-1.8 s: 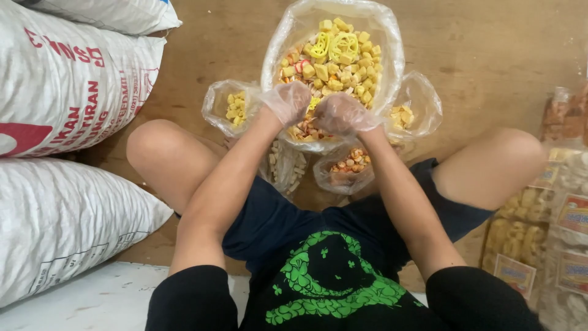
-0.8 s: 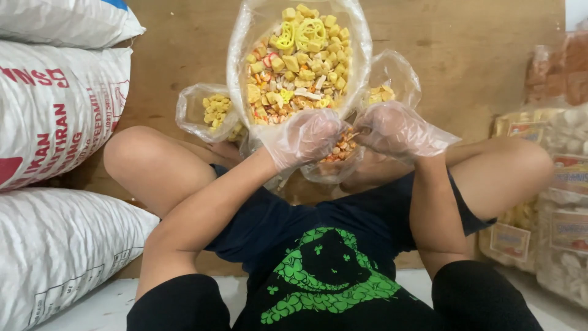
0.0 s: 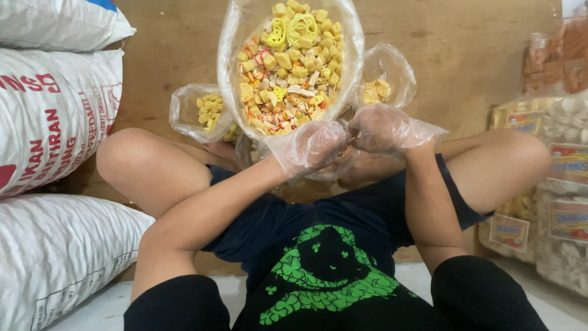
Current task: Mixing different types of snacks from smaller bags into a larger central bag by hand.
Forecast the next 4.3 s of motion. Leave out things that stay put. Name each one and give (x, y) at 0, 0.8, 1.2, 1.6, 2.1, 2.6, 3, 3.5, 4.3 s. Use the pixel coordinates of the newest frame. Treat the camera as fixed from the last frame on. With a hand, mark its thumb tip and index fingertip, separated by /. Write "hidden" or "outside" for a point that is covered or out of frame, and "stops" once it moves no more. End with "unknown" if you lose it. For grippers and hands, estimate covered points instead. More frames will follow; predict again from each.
handful of pale snack sticks: hidden hidden hidden hidden hidden hidden hidden (281, 68) (262, 102)
left hand: (335, 137)/(340, 142) (339, 119)/(334, 123) (305, 81)/(303, 80) (276, 76)/(276, 72) (272, 74)/(276, 80) (277, 82)/(280, 84) (283, 84)/(278, 84) (283, 79)/(282, 83) (241, 107)/(239, 110)
right hand: (346, 143)/(350, 140) (352, 133)/(354, 126) (325, 104)/(324, 102) (305, 98)/(301, 89) (307, 99)/(288, 88) (308, 99)/(309, 99) (303, 98)/(305, 97) (279, 87)/(276, 77) (253, 108)/(247, 98)

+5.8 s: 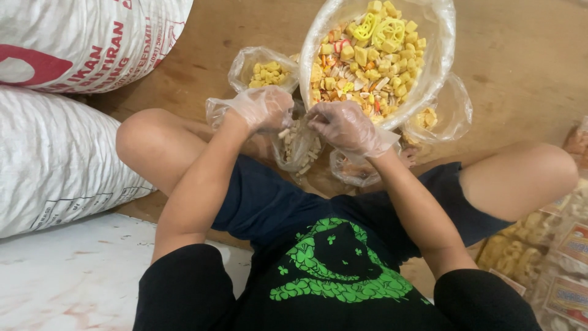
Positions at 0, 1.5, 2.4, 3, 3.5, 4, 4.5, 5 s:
left hand: (289, 120)/(281, 120) (287, 128)/(280, 124) (273, 118)/(268, 112) (315, 90)/(308, 89) (353, 87)/(361, 79) (345, 77)/(339, 88) (344, 92)/(344, 92) (348, 84)/(340, 88)
right hand: (309, 125)/(306, 118) (301, 158)/(309, 166) (300, 157)/(308, 164) (339, 134)/(334, 122) (394, 90)/(393, 89) (375, 84)/(378, 73) (377, 88)/(377, 89) (357, 84)/(358, 78)

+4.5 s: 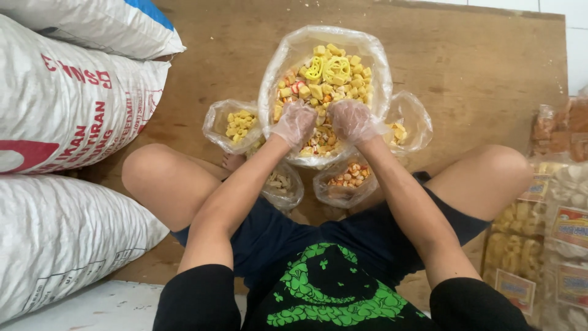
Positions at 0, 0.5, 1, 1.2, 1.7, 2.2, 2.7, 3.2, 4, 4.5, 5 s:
handful of pale snack sticks: hidden (304, 112) (274, 158) (268, 167) (266, 173) hidden hidden hidden hidden hidden hidden
left hand: (307, 125)/(307, 126) (301, 120)/(294, 125) (270, 156)/(259, 156) (264, 169)/(254, 168) (250, 166)/(249, 162) (273, 162)/(267, 158) (304, 115)/(300, 123) (296, 125)/(298, 125) (293, 117)/(292, 121) (299, 117)/(297, 121) (306, 112)/(304, 117)
right hand: (335, 117)/(336, 117) (307, 119)/(307, 113) (273, 169)/(274, 160) (269, 173)/(268, 168) (269, 181)/(269, 171) (280, 149)/(277, 144) (329, 111)/(328, 108) (353, 105)/(348, 105) (340, 126)/(336, 126) stops

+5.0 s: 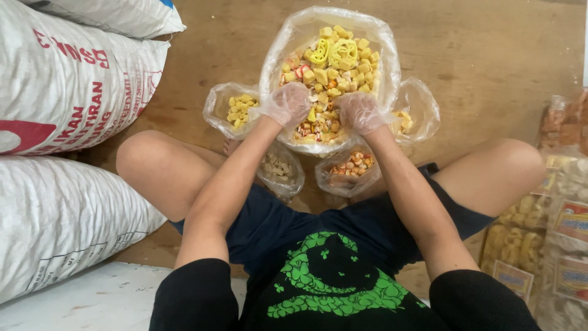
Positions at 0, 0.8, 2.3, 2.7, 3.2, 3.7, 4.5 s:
handful of pale snack sticks: hidden (319, 84) (270, 150) hidden hidden hidden hidden
left hand: (308, 96)/(307, 102) (320, 88)/(318, 89) (260, 142)/(256, 152) (253, 150)/(250, 143) (287, 111)/(283, 117) (304, 95)/(304, 101) (303, 104)/(301, 108)
right hand: (341, 108)/(338, 110) (314, 87)/(317, 85) (270, 158)/(269, 146) (273, 156)/(270, 147) (303, 105)/(298, 102) (329, 90)/(325, 85) (340, 107)/(331, 110)

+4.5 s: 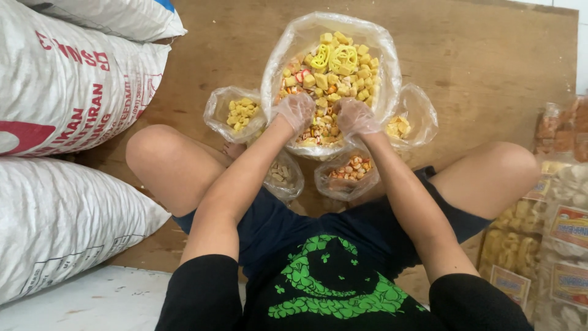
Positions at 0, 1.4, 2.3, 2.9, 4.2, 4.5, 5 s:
handful of pale snack sticks: hidden hidden (315, 98) (283, 151) hidden hidden hidden
left hand: (305, 111)/(304, 116) (299, 108)/(300, 110) (313, 101)/(313, 102) (275, 153)/(268, 153) (292, 136)/(288, 140) (312, 123)/(299, 120) (319, 123)/(314, 108)
right hand: (342, 116)/(333, 119) (333, 105)/(330, 101) (310, 105)/(315, 95) (281, 156)/(281, 147) (295, 138)/(292, 131) (310, 120)/(309, 115) (314, 125)/(321, 105)

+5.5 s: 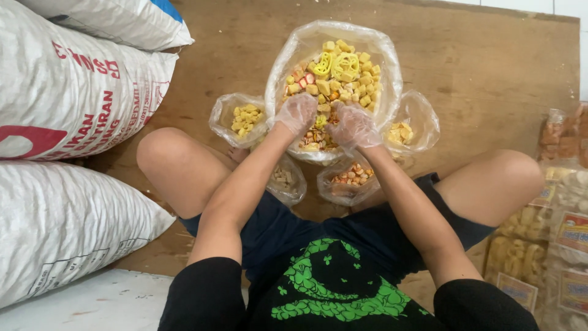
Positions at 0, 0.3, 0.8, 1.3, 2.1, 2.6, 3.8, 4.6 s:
handful of pale snack sticks: hidden hidden hidden hidden hidden (320, 90) (316, 89) (288, 120)
left hand: (310, 112)/(308, 112) (308, 108)/(304, 106) (306, 113)/(303, 112) (307, 116)/(305, 122) (313, 104)/(313, 107) (321, 87)/(323, 84) (319, 94)/(322, 83) (287, 126)/(282, 121)
right hand: (324, 127)/(334, 108) (333, 123)/(342, 112) (342, 121)/(347, 120) (329, 89)/(335, 89) (327, 103)/(325, 92) (313, 108)/(319, 106) (325, 112)/(325, 113) (290, 132)/(287, 124)

